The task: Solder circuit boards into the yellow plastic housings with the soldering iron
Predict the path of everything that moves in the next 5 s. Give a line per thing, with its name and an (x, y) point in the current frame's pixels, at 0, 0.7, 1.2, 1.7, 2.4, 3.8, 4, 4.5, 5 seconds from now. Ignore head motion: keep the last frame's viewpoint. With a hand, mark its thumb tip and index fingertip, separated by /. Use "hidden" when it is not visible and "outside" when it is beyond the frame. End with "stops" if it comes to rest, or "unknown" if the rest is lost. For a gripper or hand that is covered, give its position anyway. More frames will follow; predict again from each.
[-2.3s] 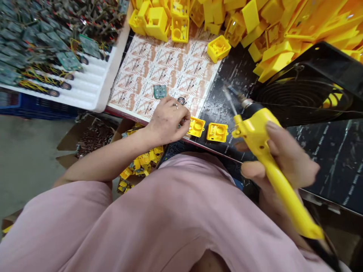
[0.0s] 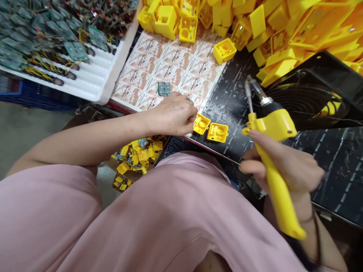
yellow soldering gun: (271, 162) (226, 101) (243, 131) (266, 173) hidden (282, 169) (275, 166) (296, 177) hidden
yellow plastic housing: (201, 124) (197, 132) (197, 132) (197, 132) (197, 132) (197, 132) (197, 132) (199, 131) (168, 16)
yellow plastic housing: (218, 132) (218, 132) (206, 115) (209, 114) (210, 115) (209, 115) (209, 115) (207, 119) outside
left hand: (190, 122)/(188, 122) (171, 97)/(171, 99) (195, 113)/(195, 118) (196, 115)/(194, 118) (196, 114)/(193, 116) (197, 108)/(196, 110) (197, 109)/(196, 110) (202, 131)/(216, 116) (179, 28)/(181, 11)
right hand: (238, 154)/(247, 135) (208, 115)/(214, 99) unknown

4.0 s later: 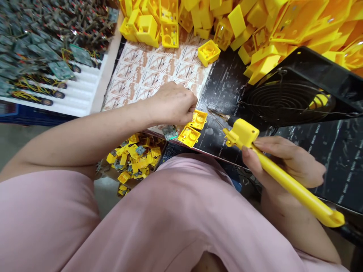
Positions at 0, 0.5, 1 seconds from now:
yellow soldering gun: (268, 165) (289, 176) hidden
yellow plastic housing: (189, 136) (192, 135) (145, 25)
yellow plastic housing: (198, 119) (197, 123) (139, 8)
left hand: (188, 113)/(187, 114) (195, 135)/(207, 118) (158, 35)/(159, 18)
right hand: (242, 146)/(250, 140) (259, 149)/(289, 138) unknown

